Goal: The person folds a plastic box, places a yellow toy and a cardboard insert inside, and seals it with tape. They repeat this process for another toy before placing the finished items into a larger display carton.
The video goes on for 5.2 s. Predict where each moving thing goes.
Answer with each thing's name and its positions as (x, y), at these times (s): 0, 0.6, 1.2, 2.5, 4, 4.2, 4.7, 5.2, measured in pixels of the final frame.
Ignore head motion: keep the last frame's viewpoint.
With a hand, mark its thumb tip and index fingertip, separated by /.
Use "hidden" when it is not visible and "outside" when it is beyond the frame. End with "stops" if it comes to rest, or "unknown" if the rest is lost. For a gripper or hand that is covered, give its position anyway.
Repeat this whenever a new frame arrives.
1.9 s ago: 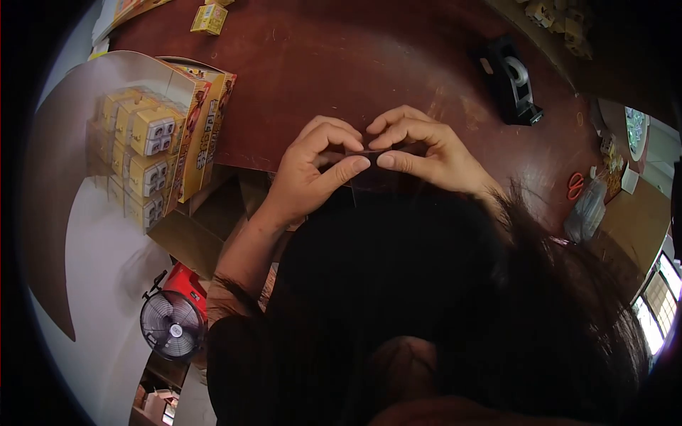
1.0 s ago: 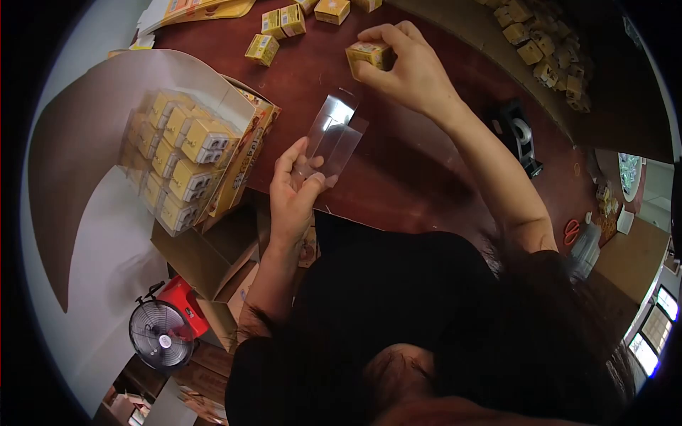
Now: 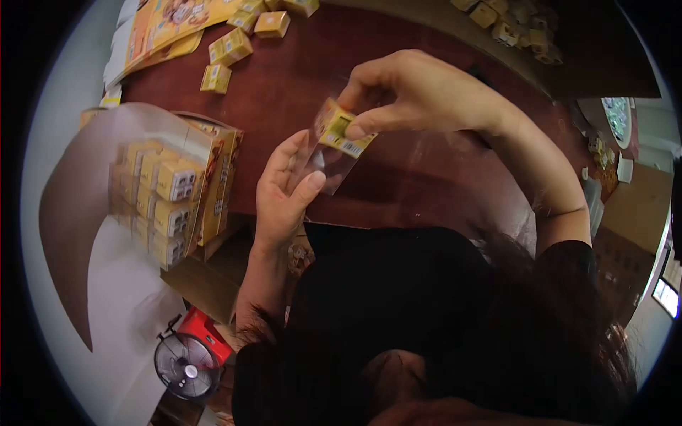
clear plastic folding box: (335, 149) (360, 117) (360, 123) (405, 171) (413, 232) (418, 231) (429, 144) (437, 135)
small yellow cardboard insert: (345, 130) (350, 138) (351, 144) (390, 197) (412, 245) (416, 246) (434, 159) (442, 144)
yellow keychain toy: hidden outside outside (415, 155) (416, 225) (422, 226) (438, 139) (449, 134)
left hand: (320, 169)/(311, 129) (349, 137)/(338, 109) (350, 144)/(340, 113) (386, 202)/(385, 135) (409, 213)/(403, 207) (416, 218)/(410, 211) (423, 151)/(416, 142) (431, 148)/(445, 141)
right hand: (357, 134)/(352, 109) (442, 2)/outside (432, 15)/outside (465, 164)/(423, 126) (417, 216)/(415, 208) (425, 216)/(420, 210) (518, 148)/(535, 124) (516, 140)/(512, 137)

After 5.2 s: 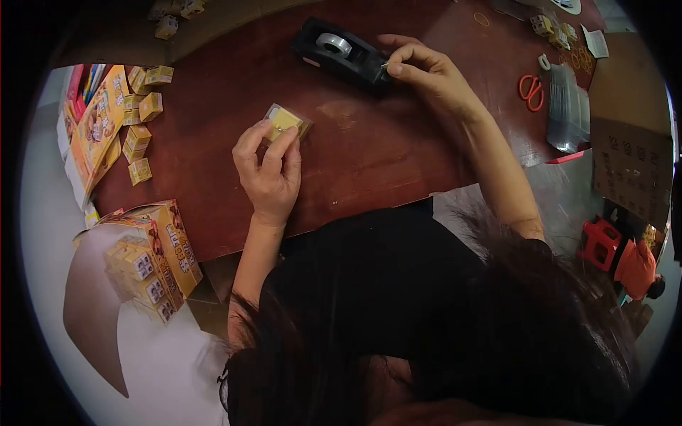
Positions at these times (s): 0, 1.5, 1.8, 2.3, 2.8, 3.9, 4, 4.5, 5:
yellow keychain toy: (282, 122) (281, 120) (281, 122) (273, 118) (267, 128) hidden hidden hidden hidden
left hand: (293, 139)/(292, 128) (289, 142)/(284, 124) (294, 140)/(278, 121) (272, 131)/(255, 114) (248, 136)/(245, 118) (94, 251)/(94, 259) (94, 252)/(97, 258) (98, 194)/(89, 186) (526, 91)/(516, 89)
right hand: (393, 69)/(389, 68) (406, 48)/(414, 38) (377, 64)/(372, 70) (395, 89)/(401, 87) (321, 151)/(306, 112) (326, 177)/(307, 133) (394, 122)/(405, 69) (575, 101)/(585, 108) (585, 99)/(591, 99)

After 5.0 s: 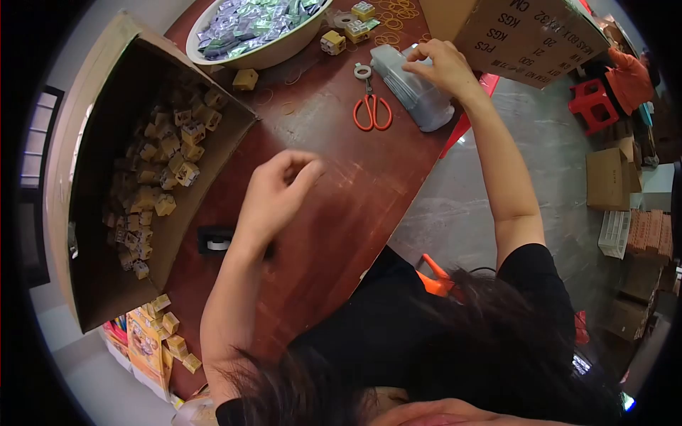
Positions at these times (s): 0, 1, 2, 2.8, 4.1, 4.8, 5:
stack of flat clear plastic boxes: (412, 87) (402, 72) (325, 75) (293, 82) (296, 96) stops
thin rubber band: hidden hidden (347, 63) (361, 75) hidden hidden hidden
clear plastic folding box: hidden hidden hidden hidden hidden (289, 126) (205, 209)
left hand: (316, 165)/(318, 164) (402, 75)/(385, 69) (347, 78)/(307, 74) (289, 85)/(279, 72) (287, 88)/(281, 86) (255, 135)/(248, 121) (214, 242)/(191, 224)
right hand: (408, 59)/(416, 48) (413, 75)/(426, 62) (365, 69)/(370, 71) (365, 75)/(366, 81) (468, 50)/(463, 48) (390, 105)/(392, 64) (227, 222)/(207, 210)

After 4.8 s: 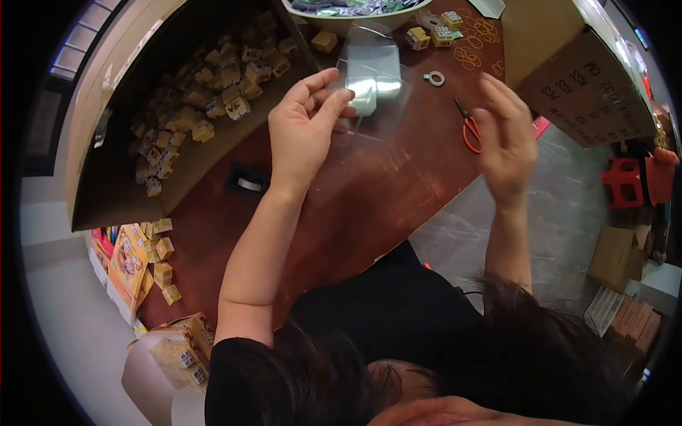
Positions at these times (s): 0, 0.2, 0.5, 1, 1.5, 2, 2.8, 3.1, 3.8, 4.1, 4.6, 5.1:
clear plastic folding box: (373, 96) (266, 141) (197, 253) (194, 286) (208, 306) (210, 294) (245, 309) (244, 310) (226, 326) (202, 299) (203, 298) (199, 293)
small yellow cardboard insert: (172, 294) (172, 294) (172, 294) (172, 294) (172, 294) (172, 294) (172, 294) (172, 294) (165, 289) (177, 280) (177, 277) (197, 302)
left hand: (340, 91)/(334, 77) (262, 176)/(244, 151) (188, 256)/(190, 236) (177, 299)/(210, 261) (203, 326)/(222, 276) (223, 303)/(207, 290) (237, 304)/(238, 297) (245, 313)/(239, 304) (216, 337)/(215, 337) (206, 321)/(198, 311) (206, 318)/(196, 306) (204, 304)/(194, 296)
right hand: (471, 113)/(486, 81) (283, 161)/(270, 142) (181, 230)/(165, 221) (192, 279)/(179, 266) (203, 288)/(196, 283) (219, 303)/(203, 277) (234, 303)/(236, 297) (244, 310)/(241, 301) (172, 300)/(161, 279) (184, 296)/(170, 272) (178, 283)/(174, 267) (198, 309)/(197, 291)

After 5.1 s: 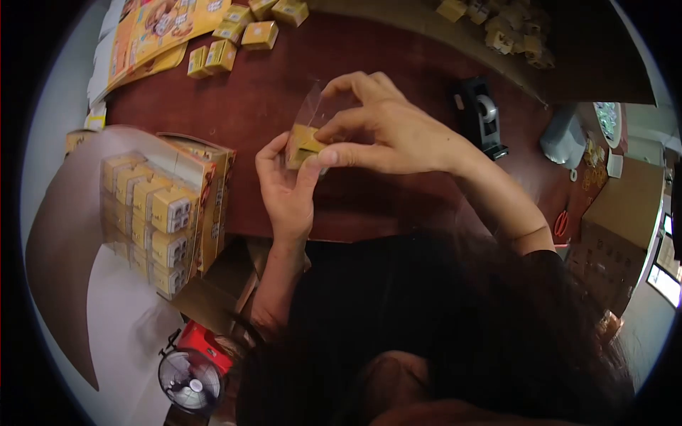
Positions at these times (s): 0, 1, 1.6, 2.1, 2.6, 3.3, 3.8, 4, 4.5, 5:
clear plastic folding box: (308, 136) (333, 137) (343, 154) (376, 170) (391, 162) (394, 230) (400, 231) (411, 205) (418, 134) (418, 135)
small yellow cardboard insert: (305, 147) (324, 155) (335, 166) (360, 186) (392, 197) (397, 244) (403, 245) (417, 222) (430, 146) (431, 146)
yellow keychain toy: hidden (424, 19) (412, 67) (399, 155) (391, 160) (393, 221) (399, 222) (410, 199) (417, 130) (417, 131)
left hand: (306, 157)/(284, 130) (318, 156)/(311, 128) (337, 162)/(325, 135) (357, 188)/(359, 144) (387, 196)/(363, 142) (386, 224)/(381, 206) (394, 221)/(388, 212) (401, 213)/(397, 209) (411, 149)/(427, 139) (406, 152)/(424, 135)
right hand: (330, 166)/(329, 135) (426, 34)/(431, 4) (443, 66)/(420, 44) (428, 157)/(388, 136) (416, 190)/(421, 128) (403, 226)/(401, 211) (405, 221)/(405, 216) (432, 213)/(432, 200) (495, 146)/(490, 145) (500, 163)/(503, 160)

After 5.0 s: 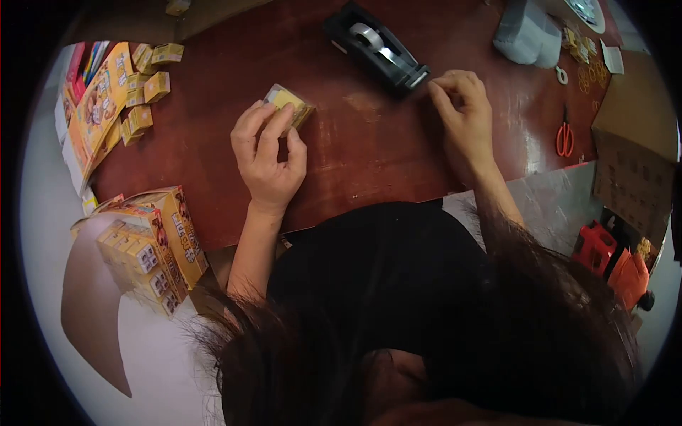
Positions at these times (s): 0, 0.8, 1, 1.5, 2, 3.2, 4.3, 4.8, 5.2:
clear plastic folding box: (289, 108) (284, 110) (280, 107) (273, 106) (290, 110) (115, 245) (130, 247) (128, 241) (126, 237)
yellow keychain toy: (285, 104) (282, 106) (278, 105) (258, 103) (274, 104) (114, 245) (130, 247) (128, 241) (126, 237)
left hand: (289, 130)/(288, 107) (303, 127)/(291, 120) (295, 120)/(278, 110) (262, 112)/(230, 98) (269, 106)/(251, 91) (132, 278)/(96, 283) (151, 275)/(109, 266) (147, 256)/(119, 251) (135, 255)/(120, 250)
right hand: (432, 87)/(436, 83) (320, 126)/(326, 92) (420, 73)/(435, 54) (425, 87)/(424, 88) (347, 125)/(337, 76) (130, 245)/(100, 241) (144, 233)/(123, 243) (137, 229)/(122, 240) (132, 228)/(116, 231)

